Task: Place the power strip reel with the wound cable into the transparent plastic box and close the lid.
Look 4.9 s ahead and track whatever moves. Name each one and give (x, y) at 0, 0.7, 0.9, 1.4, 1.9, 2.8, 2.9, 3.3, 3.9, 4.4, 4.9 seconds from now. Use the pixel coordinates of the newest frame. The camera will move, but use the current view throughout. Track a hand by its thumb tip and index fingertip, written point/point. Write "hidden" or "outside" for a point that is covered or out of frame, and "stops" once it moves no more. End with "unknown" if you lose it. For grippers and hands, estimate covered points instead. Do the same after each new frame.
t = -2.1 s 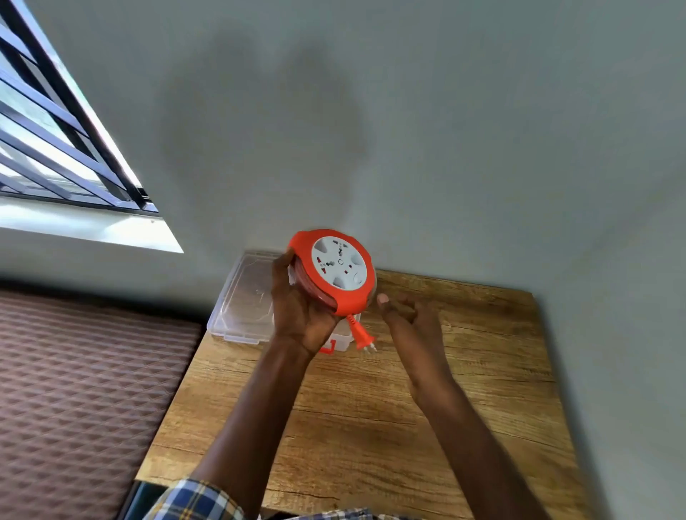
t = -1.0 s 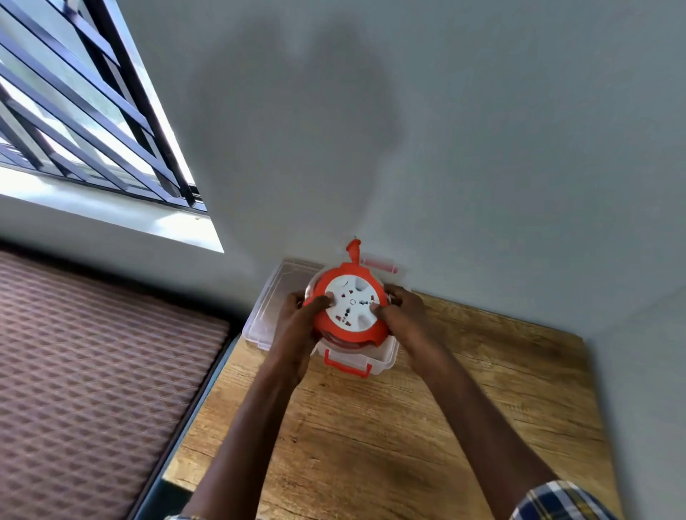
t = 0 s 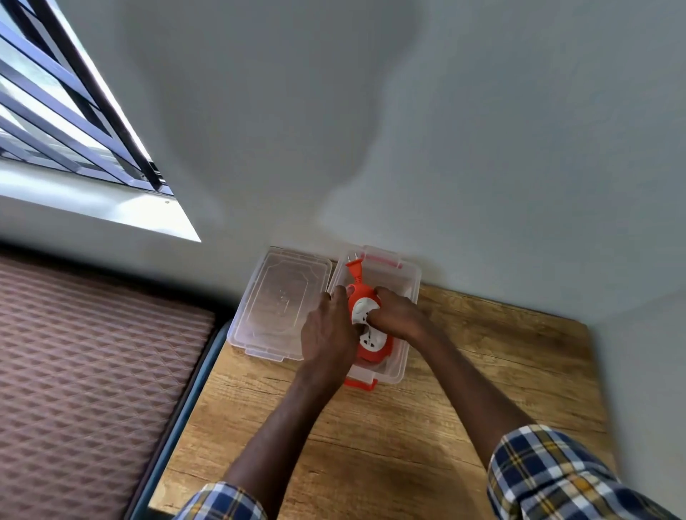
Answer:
orange and white power strip reel: (368, 323) (356, 326) (350, 337) (401, 394) stops
clear plastic box with red latches: (375, 319) (375, 319) (375, 319) (381, 339) (416, 390) (416, 401) stops
clear plastic lid: (282, 303) (282, 303) (282, 303) (282, 303) (282, 303) (282, 302) (282, 302) (296, 292) (407, 343) (417, 388) (423, 392)
left hand: (364, 321)/(344, 291) (282, 317)/(261, 316) (255, 328)/(231, 330) (316, 323)/(319, 326) (365, 330)/(366, 327) (267, 322)/(239, 328) (262, 321)/(239, 326) (261, 300)/(255, 296) (293, 356)/(304, 317) (341, 382)/(339, 363) (345, 384)/(356, 347)
right hand: (361, 314)/(370, 295) (358, 297)/(354, 276) (324, 301)/(313, 280) (370, 289)/(365, 275) (461, 368)/(450, 350) (307, 293)/(323, 277) (301, 299)/(319, 289) (342, 254)/(335, 280) (454, 359)/(463, 350) (475, 410)/(506, 413) (364, 389)/(371, 347)

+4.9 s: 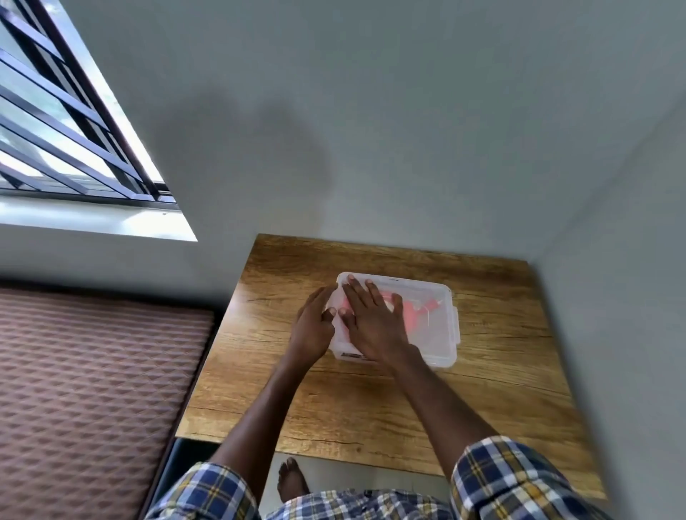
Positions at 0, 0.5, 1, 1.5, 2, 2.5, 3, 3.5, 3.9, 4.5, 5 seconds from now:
clear plastic box with red latches: (394, 326) (394, 326) (394, 326) (389, 331) (385, 330) (388, 326) (393, 328) (393, 327) (396, 327) (392, 317) (279, 272)
clear plastic lid: (394, 318) (393, 319) (386, 316) (386, 322) (386, 322) (388, 319) (392, 321) (392, 321) (392, 321) (392, 310) (275, 265)
left hand: (329, 313)/(335, 284) (333, 327)/(335, 284) (390, 313)/(395, 276) (442, 322)/(470, 302) (446, 327)/(459, 313) (393, 296)/(388, 268) (342, 319)/(336, 335) (341, 313)/(320, 325) (339, 314)/(323, 322) (380, 316)/(375, 279) (269, 270)/(246, 256)
right hand: (343, 309)/(346, 280) (390, 306)/(399, 278) (464, 333)/(456, 344) (442, 339)/(454, 334) (447, 338)/(459, 350) (434, 324)/(450, 305) (314, 295)/(321, 296) (315, 301)/(319, 298) (324, 296)/(324, 296) (377, 330)/(400, 299) (293, 259)/(301, 237)

